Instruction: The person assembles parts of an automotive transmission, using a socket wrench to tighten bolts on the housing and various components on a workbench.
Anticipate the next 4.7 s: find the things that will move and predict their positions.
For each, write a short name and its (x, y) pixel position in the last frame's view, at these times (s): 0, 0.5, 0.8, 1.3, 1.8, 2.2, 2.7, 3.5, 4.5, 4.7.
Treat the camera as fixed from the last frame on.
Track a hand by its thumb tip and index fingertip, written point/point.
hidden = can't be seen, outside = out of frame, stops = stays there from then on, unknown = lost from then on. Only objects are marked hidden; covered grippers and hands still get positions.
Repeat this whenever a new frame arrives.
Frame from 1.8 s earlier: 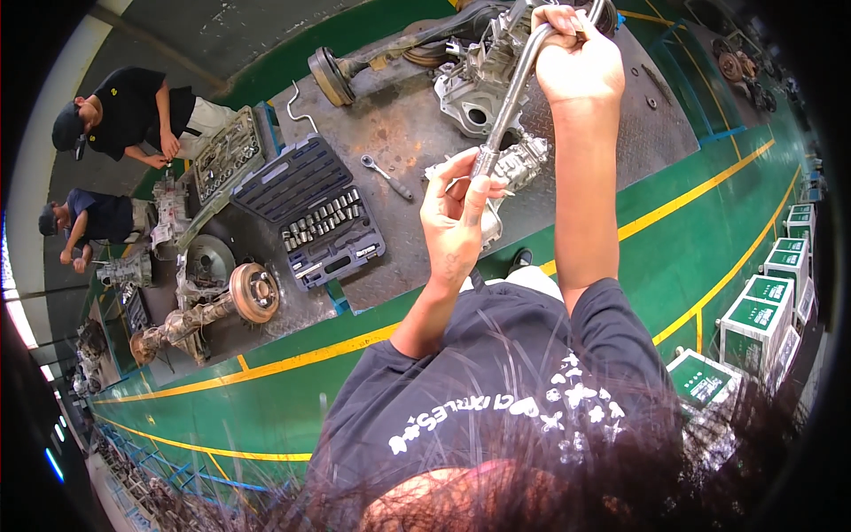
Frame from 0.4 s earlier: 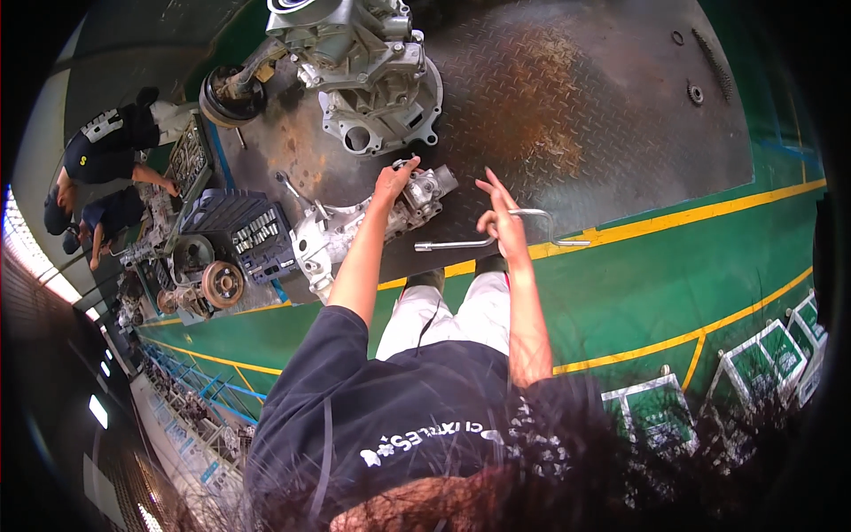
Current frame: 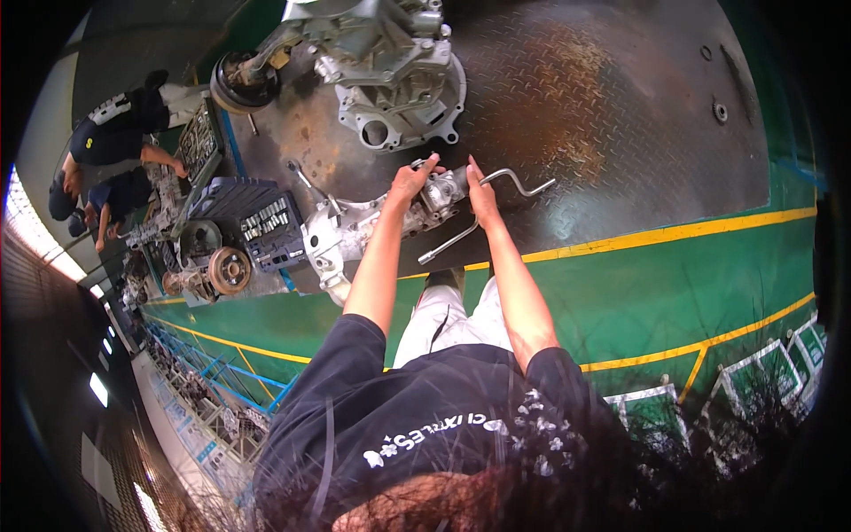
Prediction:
chrome speed-handle socket wrench: (484, 186) (491, 250) (482, 275) (401, 308) (343, 263) (304, 249) (355, 239) (422, 305) (257, 371) (256, 366)
silver transmission housing: (372, 226) (387, 236) (372, 243) (336, 247) (320, 249) (299, 258) (310, 254) stops
left hand: (434, 158)/(438, 174) (457, 188)/(455, 206) (431, 204)/(439, 224) (357, 198)/(376, 210) (315, 175)/(332, 182) (283, 189)/(298, 198) (271, 196)/(282, 206) (253, 228)/(259, 209) (266, 246)/(266, 229) (265, 245)/(266, 226)
right hand: (469, 167)/(467, 161) (481, 198)/(483, 198) (481, 216)/(486, 215) (370, 264)/(399, 240) (308, 239)/(326, 210) (283, 256)/(294, 224) (354, 244)/(357, 239) (436, 293)/(423, 312) (245, 377)/(281, 390) (241, 372)/(283, 384)

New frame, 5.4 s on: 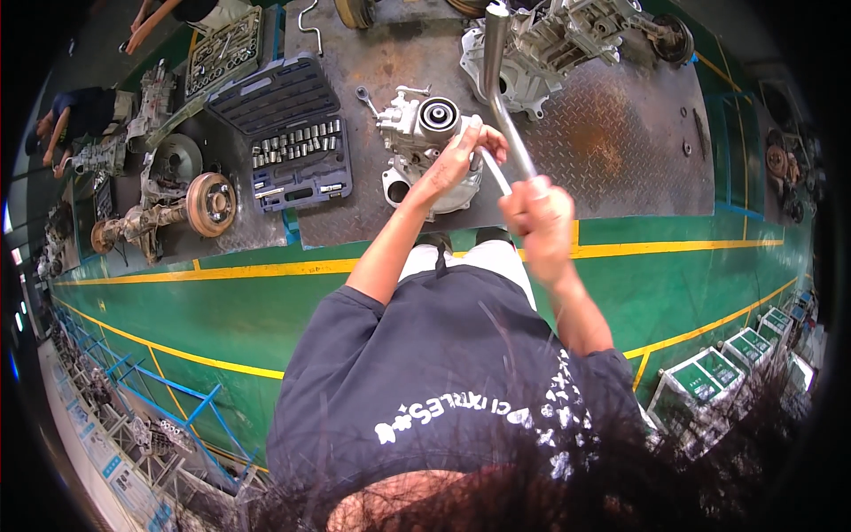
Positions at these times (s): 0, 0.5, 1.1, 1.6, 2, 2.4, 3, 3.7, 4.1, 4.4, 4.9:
chrome speed-handle socket wrench: (528, 184) (537, 169) (585, 135) (495, 74) (464, 84) (512, 72) (517, 109) (562, 91) (552, 78) (520, 83) (556, 185)
left hand: (478, 121)/(504, 150) (478, 126)/(484, 153) (477, 128)/(486, 159) (463, 148)/(469, 134) (448, 139)/(466, 158) (446, 139)/(465, 154) (483, 156)/(490, 168) (497, 155)/(495, 164) (499, 156)/(497, 164) (505, 159)/(500, 166) (507, 161)/(497, 169)
right hand: (541, 178)/(533, 223) (541, 170)/(545, 210) (556, 110)/(567, 113) (446, 61)/(477, 94) (449, 112)/(488, 119) (440, 63)/(451, 95) (557, 52)/(545, 69) (591, 56)/(560, 76) (542, 27)/(528, 58) (489, 44)/(482, 78) (560, 183)/(556, 196)

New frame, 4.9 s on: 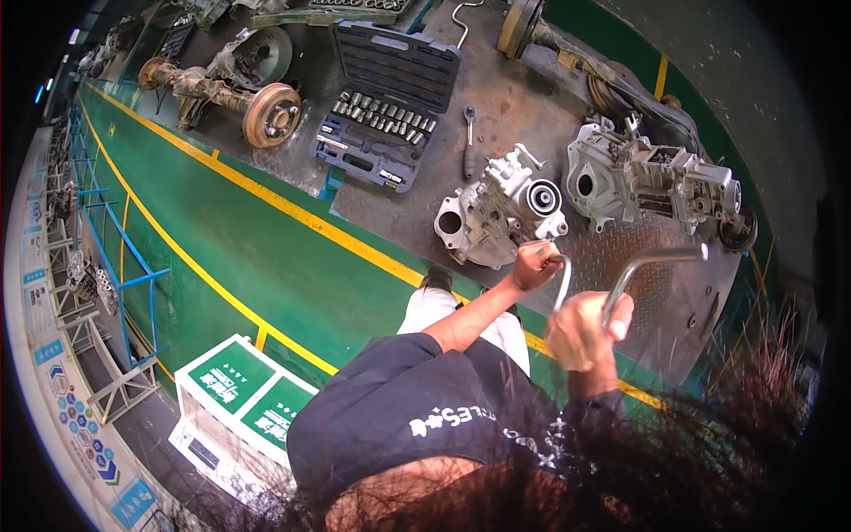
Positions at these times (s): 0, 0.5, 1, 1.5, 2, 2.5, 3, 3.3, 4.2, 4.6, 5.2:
chrome speed-handle socket wrench: (598, 317) (602, 328) (623, 311) (610, 261) (615, 240) (609, 229) (556, 185) (569, 200) (571, 304) (572, 262) (602, 202)
left hand: (564, 264)/(550, 264) (569, 257)/(553, 259) (569, 258)/(552, 257) (575, 285)/(586, 271) (579, 300)/(578, 282) (631, 294)/(619, 277) (586, 146)/(573, 160) (539, 163)/(547, 184) (562, 329)/(558, 311) (609, 289)/(594, 279) (581, 164)/(574, 172)
right hand: (621, 338)/(603, 335) (615, 344)/(619, 295) (645, 325)/(618, 289) (618, 250)/(623, 237) (614, 250)/(624, 233) (599, 262)/(616, 238) (549, 255)/(567, 277) (646, 257)/(652, 281) (602, 239)/(603, 268) (543, 247)/(574, 267) (534, 291)/(563, 288)

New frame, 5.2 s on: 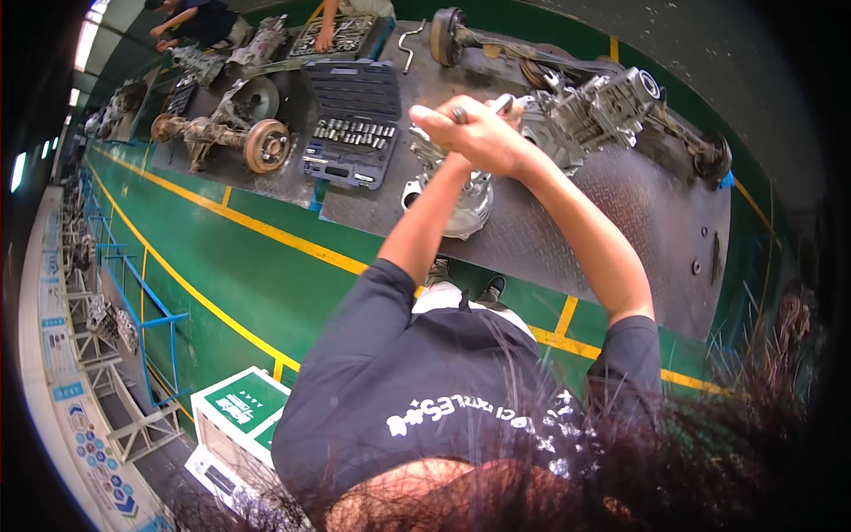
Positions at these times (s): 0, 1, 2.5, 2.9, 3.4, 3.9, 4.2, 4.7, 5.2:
chrome speed-handle socket wrench: (495, 109) (476, 149) (442, 116) (484, 116) (481, 100) (467, 178) (478, 156) (602, 223) (612, 339)
left hand: (497, 108)/(494, 117) (502, 171)/(478, 197) (482, 174)/(488, 168) (521, 93)/(511, 126) (470, 75)/(469, 102) (474, 192)/(468, 203) (452, 133)/(458, 120) (462, 131)/(461, 134) (456, 140)/(455, 127)
right hand: (401, 124)/(449, 146) (449, 63)/(469, 93) (419, 64)/(430, 88) (402, 121)/(411, 132) (476, 128)/(491, 146) (431, 64)/(453, 103) (441, 70)/(475, 112) (698, 106)/(664, 151) (679, 270)/(654, 292)

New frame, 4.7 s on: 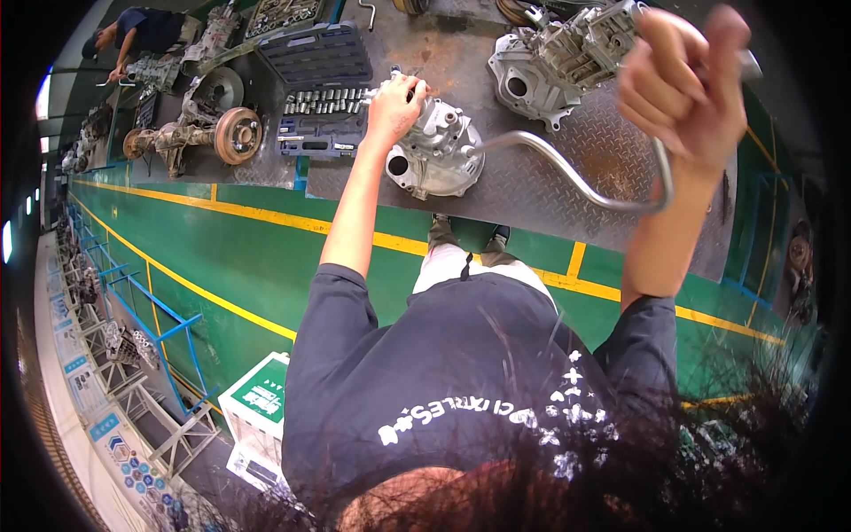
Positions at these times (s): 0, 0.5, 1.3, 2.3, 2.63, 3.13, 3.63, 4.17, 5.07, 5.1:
chrome speed-handle socket wrench: (612, 202) (631, 299) (617, 296) (515, 168) (499, 163) (462, 163) (447, 145) (468, 82) (455, 87) (428, 70)
left hand: (424, 86)/(424, 89) (419, 98)/(415, 83) (431, 153)/(413, 155) (497, 135)/(482, 139) (486, 132)/(476, 137) (468, 131)/(462, 138) (454, 119)/(454, 128) (552, 118)/(552, 106) (521, 66)/(512, 96) (492, 44)/(492, 73)
right hand: (733, 40)/(688, 96) (698, 215)/(672, 241) (660, 238)/(641, 260) outside/(472, 71) outside/(438, 66) (301, 62)/(376, 101) (318, 56)/(340, 49) (371, 47)/(409, 103) (309, 114)/(356, 131) (312, 128)/(360, 138)

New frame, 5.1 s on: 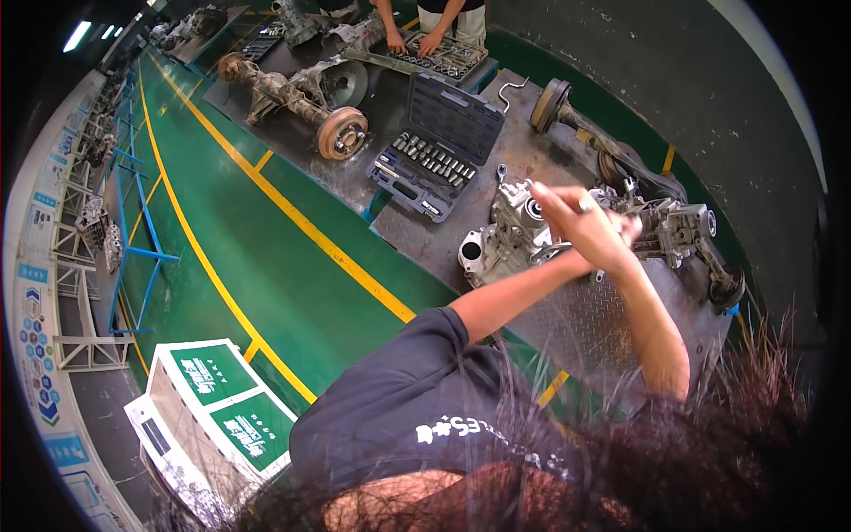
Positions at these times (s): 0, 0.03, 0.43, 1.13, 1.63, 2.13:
chrome speed-handle socket wrench: (605, 233) (596, 212) (571, 198) (581, 197) (562, 259) (573, 220)
left hand: (633, 236)/(614, 251) (623, 212)/(610, 230) (550, 173)/(542, 201) (566, 169)/(559, 197) (618, 265)/(608, 281) (552, 229)/(551, 254)
right hand: (542, 194)/(552, 225) (541, 205)/(552, 231) (611, 179)/(616, 209) (627, 191)/(623, 226) (540, 198)/(531, 207) (611, 161)/(605, 188)

